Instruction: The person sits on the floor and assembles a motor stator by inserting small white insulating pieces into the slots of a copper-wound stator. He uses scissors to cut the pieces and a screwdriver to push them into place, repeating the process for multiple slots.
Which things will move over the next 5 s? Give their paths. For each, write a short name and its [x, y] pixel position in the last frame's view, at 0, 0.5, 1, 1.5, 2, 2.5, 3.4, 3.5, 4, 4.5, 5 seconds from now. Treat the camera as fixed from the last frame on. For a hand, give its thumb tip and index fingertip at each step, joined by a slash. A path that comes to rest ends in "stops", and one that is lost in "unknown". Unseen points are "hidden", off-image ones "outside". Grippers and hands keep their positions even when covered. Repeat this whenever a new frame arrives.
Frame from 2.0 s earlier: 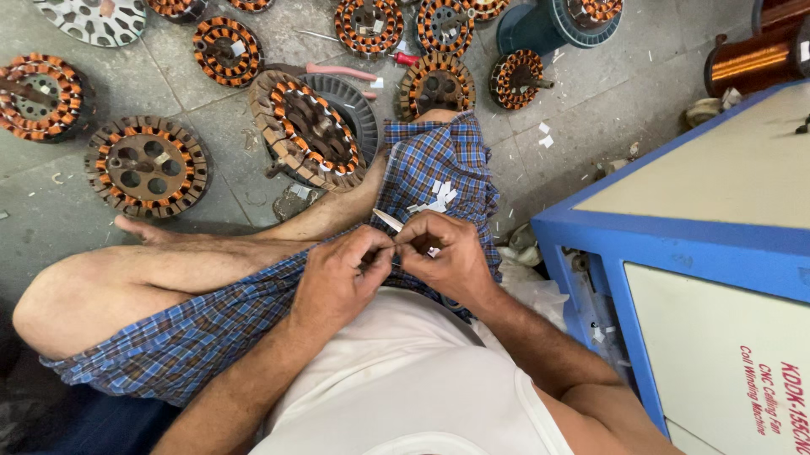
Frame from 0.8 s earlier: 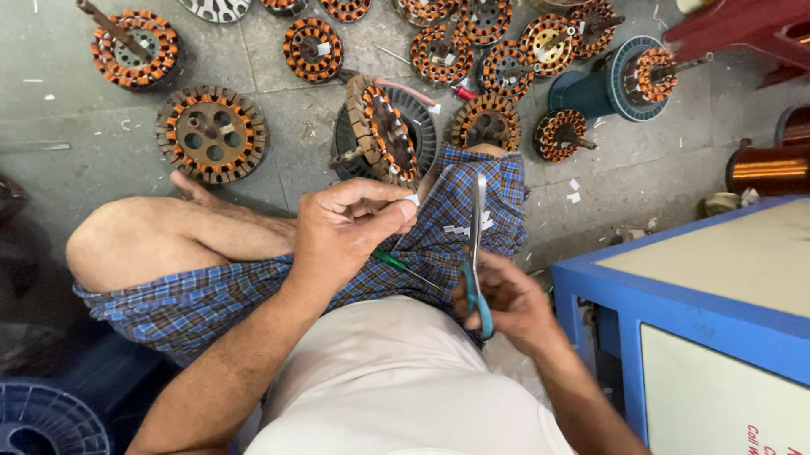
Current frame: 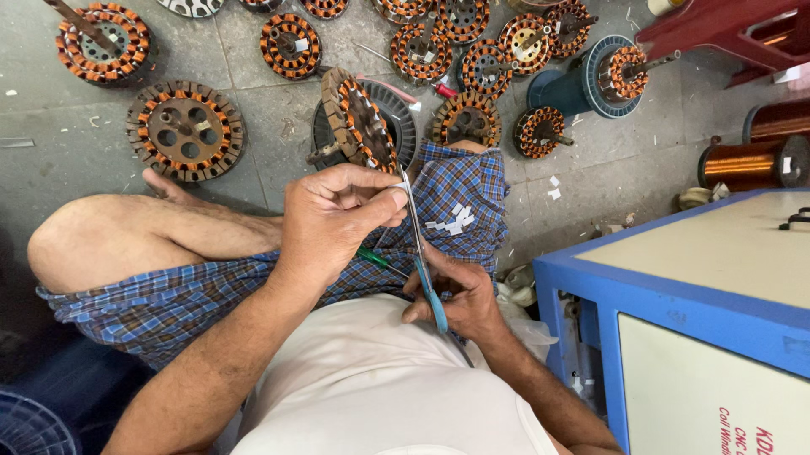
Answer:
blue-handled scissors: [420, 257] [438, 268] [443, 280] [423, 287] stops
small white insulating piece: [401, 186] [395, 193] [375, 198] [364, 193] [365, 152] [365, 146] hidden hidden hidden [368, 155] [362, 152]
left hand: [396, 195]/[397, 181] [393, 201]/[394, 186] [366, 205]/[368, 194] [355, 196]/[361, 191] [346, 166]/[321, 69] [351, 163]/[330, 76] [349, 155]/[331, 78] [349, 155]/[332, 77] [350, 156]/[329, 76] [357, 160]/[350, 145] [352, 160]/[348, 146]
right hand: [407, 321]/[416, 242] [429, 324]/[441, 243] [459, 303]/[438, 281] [370, 206]/[365, 184] [374, 161]/[373, 146] [376, 155]/[372, 146] [370, 156]/[369, 140] [369, 155]/[368, 140] [372, 151]/[366, 138] stops

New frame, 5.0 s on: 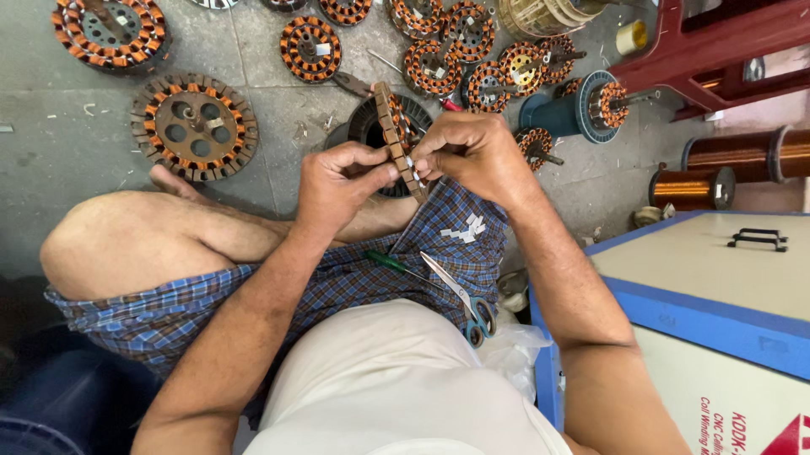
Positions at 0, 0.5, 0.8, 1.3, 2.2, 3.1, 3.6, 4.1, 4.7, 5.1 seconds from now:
green-handled screwdriver: [404, 268] [404, 268] [404, 268] [404, 268] [424, 259] [454, 210] [463, 215] [469, 186] [471, 187] [469, 167]
left hand: [393, 170]/[389, 156] [386, 169]/[382, 160] [385, 169]/[378, 156] [421, 209]/[377, 84] [409, 178]/[406, 97] [407, 169]/[412, 104] [406, 169]/[411, 112] [403, 170]/[410, 116] [403, 172]/[410, 118] [405, 170]/[410, 111]
right hand: [422, 160]/[417, 154] [413, 159]/[415, 142] [419, 165]/[425, 138] [431, 294]/[432, 275] [440, 275]/[439, 264] [433, 187]/[447, 190] [435, 189]/[443, 196] [435, 174]/[444, 177] [434, 173]/[451, 183] [434, 166]/[451, 167]

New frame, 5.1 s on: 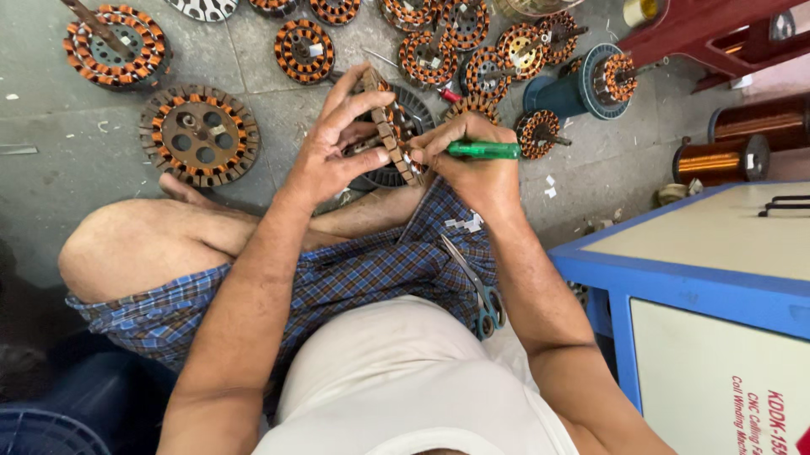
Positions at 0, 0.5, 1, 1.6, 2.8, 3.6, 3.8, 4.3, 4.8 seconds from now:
green-handled screwdriver: [453, 149] [448, 138] [423, 141] [432, 131] [458, 257] stops
small white insulating piece: hidden hidden hidden hidden [489, 212] [451, 236] [436, 224] [418, 206] [416, 207]
left hand: [392, 159]/[390, 98] [411, 185]/[383, 135] [408, 183]/[374, 164] [411, 177]/[373, 164] [390, 158]/[372, 138] [444, 243]/[448, 230] [426, 231]/[427, 221] [413, 209]/[408, 200] [412, 211]/[417, 196]
right hand: [420, 151]/[435, 151] [422, 142]/[446, 118] [401, 141]/[420, 123] [408, 135]/[428, 116] [486, 222]/[497, 209] [457, 242]/[459, 238] [439, 237]/[441, 221] [399, 255]/[406, 259] [389, 251]/[395, 254]

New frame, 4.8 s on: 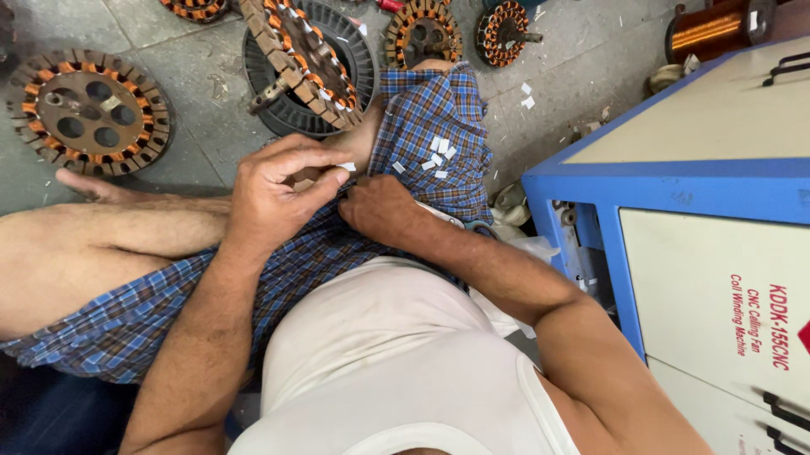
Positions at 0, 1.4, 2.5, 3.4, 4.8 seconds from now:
blue-handled scissors: [456, 224] [456, 224] [414, 190] [387, 202] [416, 240]
small white insulating piece: [347, 167] [336, 166] [346, 137] [347, 131] [310, 95]
left hand: [344, 172]/[344, 153] [333, 168]/[327, 160] [339, 147]/[336, 136] [345, 141]/[338, 130] [270, 112]/[256, 90]
right hand: [352, 213]/[360, 215] [451, 136]/[449, 125] [428, 260]/[417, 182] [396, 269]/[391, 197] [327, 110]/[319, 91]

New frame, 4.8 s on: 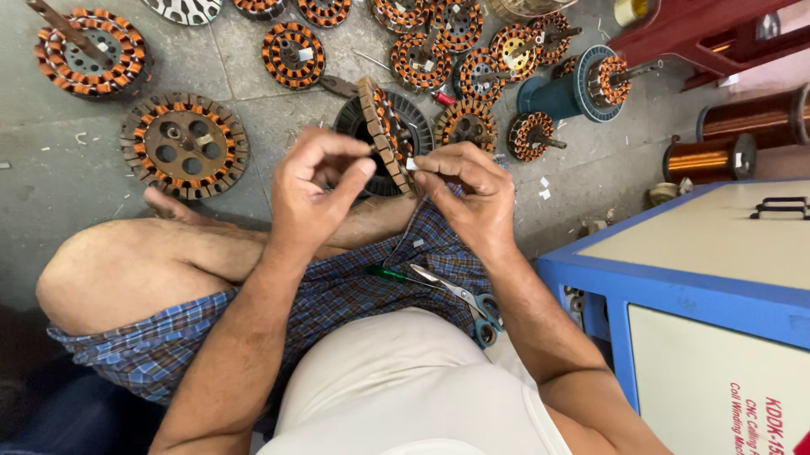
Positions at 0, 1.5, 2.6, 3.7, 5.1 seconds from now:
small white insulating piece: [411, 163] hidden hidden [389, 162] [397, 145]
left hand: [373, 170]/[366, 151] [376, 159]/[361, 96] [376, 167]/[370, 148] [374, 169]/[368, 158] [377, 152]/[372, 138]
right hand: [421, 177]/[422, 162] [407, 171]/[400, 154] [405, 158]/[396, 148] [397, 161]/[394, 154] [420, 150]/[409, 126]

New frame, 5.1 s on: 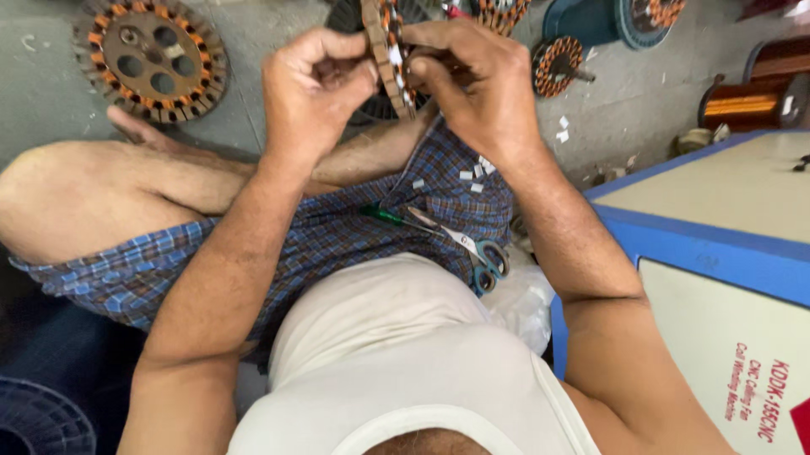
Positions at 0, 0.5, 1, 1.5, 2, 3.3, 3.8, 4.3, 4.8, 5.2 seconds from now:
green-handled screwdriver: [401, 220] [385, 209] [457, 130] outside outside [468, 6] [457, 20] [450, 25] [447, 22] [444, 35]
copper-wound stator with shaft: [389, 53] [393, 31] [417, 41] [408, 8] outside [386, 19] [379, 38] stops
left hand: [374, 66]/[367, 47] [378, 63]/[357, 32] [399, 29]/outside [411, 4]/outside outside outside outside outside outside outside
right hand: [424, 64]/[412, 29] [398, 212]/[396, 206] [450, 139]/[452, 122] outside outside [425, 15]/outside [417, 21]/[466, 1] [411, 24]/[459, 5] [410, 19]/[455, 5] [407, 26]/[452, 16]

